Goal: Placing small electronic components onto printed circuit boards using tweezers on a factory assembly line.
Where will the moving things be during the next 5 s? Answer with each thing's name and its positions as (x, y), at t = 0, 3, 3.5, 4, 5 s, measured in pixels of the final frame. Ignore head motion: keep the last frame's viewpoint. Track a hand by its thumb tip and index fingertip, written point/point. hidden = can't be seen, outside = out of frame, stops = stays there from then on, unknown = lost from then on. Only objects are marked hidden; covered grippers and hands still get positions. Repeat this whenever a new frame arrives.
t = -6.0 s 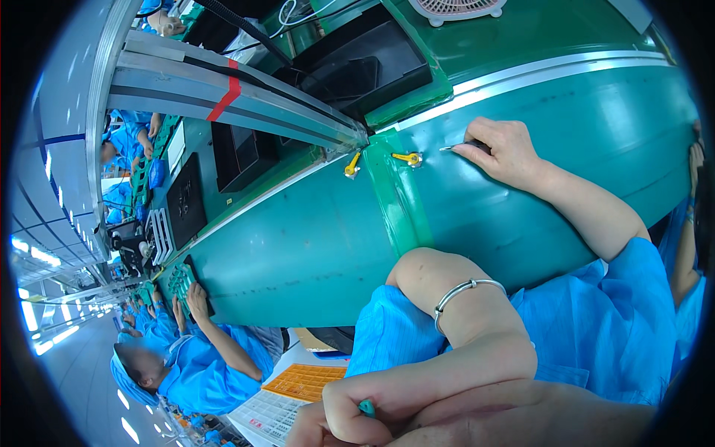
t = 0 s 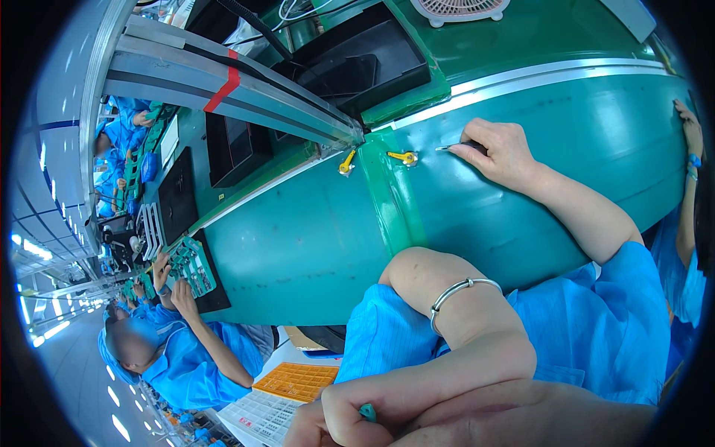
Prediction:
left hand: (316, 391)/(318, 369) (316, 408)/(287, 406) (326, 383)/(286, 373) (334, 387)/(353, 369) (321, 386)/(309, 369)

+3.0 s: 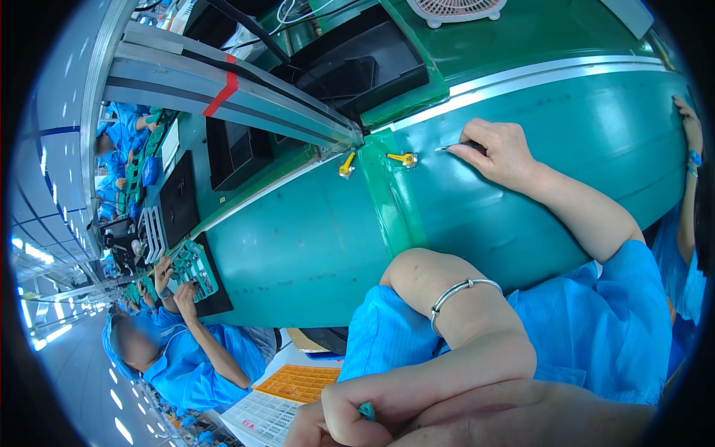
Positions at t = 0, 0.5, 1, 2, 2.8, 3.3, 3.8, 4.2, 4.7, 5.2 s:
metal tweezers with black grip: (459, 145) (461, 145) (459, 145) (459, 146) (459, 144) (461, 144) (460, 144) (461, 143) (457, 127) (474, 117)
teal plastic pry stick: (366, 411) (366, 409) (366, 410) (367, 413) (369, 413) (370, 408) (372, 411) (379, 402) (443, 398) (483, 391)
left hand: (315, 409)/(286, 407) (326, 384)/(286, 374) (332, 387)/(351, 370) (321, 386)/(308, 370) (325, 398)/(324, 378) (323, 380)/(311, 361) (326, 388)/(354, 362) (333, 402)/(325, 405) outside (452, 416)/(471, 365)
right hand: (455, 150)/(474, 147) (455, 149)/(475, 147) (455, 150)/(474, 148) (456, 151)/(472, 148) (456, 150)/(472, 147) (458, 150)/(474, 147) (456, 149)/(472, 147) (458, 147)/(473, 144) (454, 131)/(469, 133) (469, 124)/(473, 125)

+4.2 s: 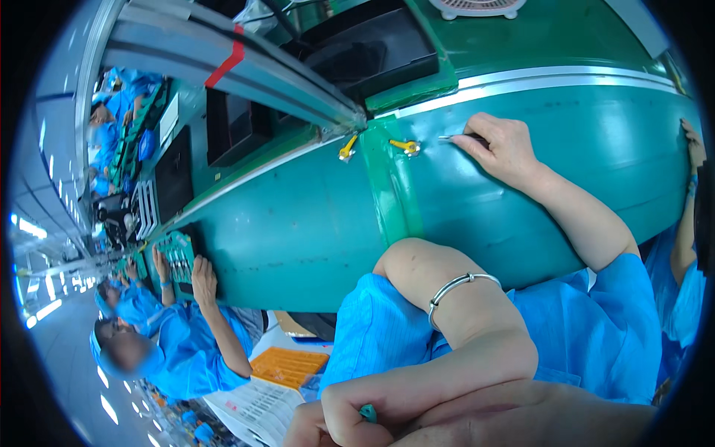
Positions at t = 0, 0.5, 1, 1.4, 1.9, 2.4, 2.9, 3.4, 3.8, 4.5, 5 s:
metal tweezers with black grip: (463, 137) (459, 120) (478, 112) (383, 239) (346, 210) (405, 243) (352, 221) (282, 179) (285, 173) stops
teal plastic pry stick: (369, 413) (433, 407) (472, 398) (370, 352) (310, 314) (283, 293) (247, 219) (262, 190) (265, 192) hidden hidden
black tray of four teal circuit-board housings: (181, 259) (181, 259) (181, 259) (298, 246) (322, 287) (310, 308) (300, 304) stops
left hand: (322, 413)/(314, 416) outside (441, 423)/(462, 371) (256, 265)/(243, 270) (293, 300)/(270, 292) (293, 290)/(274, 276) (251, 229)/(242, 215) (262, 194)/(260, 190) (264, 197)/(263, 196) stops
right hand: (459, 141)/(475, 140) (456, 124)/(471, 127) (472, 118)/(477, 120) (382, 261)/(383, 246) (341, 236)/(344, 233) (387, 255)/(383, 248) (356, 239)/(367, 221) (281, 184)/(292, 174) (286, 174)/(295, 163) (296, 168)/(302, 158) (293, 171)/(301, 159)

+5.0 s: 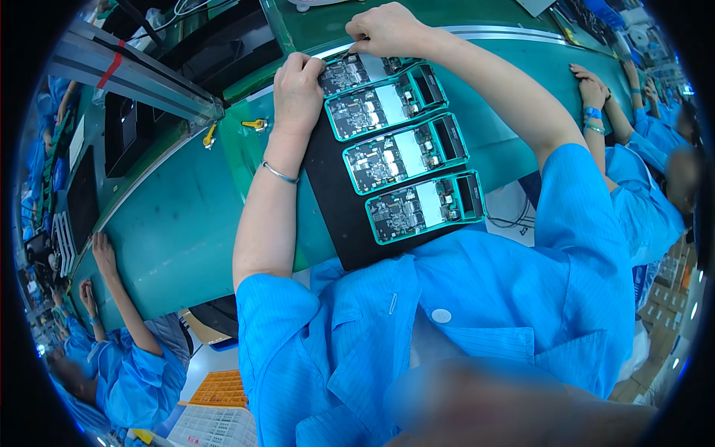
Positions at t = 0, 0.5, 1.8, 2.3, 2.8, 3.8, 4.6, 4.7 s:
metal tweezers with black grip: (347, 49) (349, 48) (348, 48) (347, 49) (347, 50) (347, 48) (362, 80) (361, 81)
left hand: (315, 74)/(321, 68) (315, 73)/(323, 67) (316, 72)/(323, 65) (318, 71)/(321, 68) (318, 70)/(322, 67) (319, 70)/(323, 67) (331, 96)/(332, 92) (333, 98)/(334, 93)
right hand: (355, 47)/(364, 39) (357, 46)/(366, 36) (356, 47)/(364, 38) (354, 48)/(361, 39) (355, 48)/(361, 39) (352, 51)/(365, 41) (370, 77)/(386, 68) (369, 77)/(386, 69)

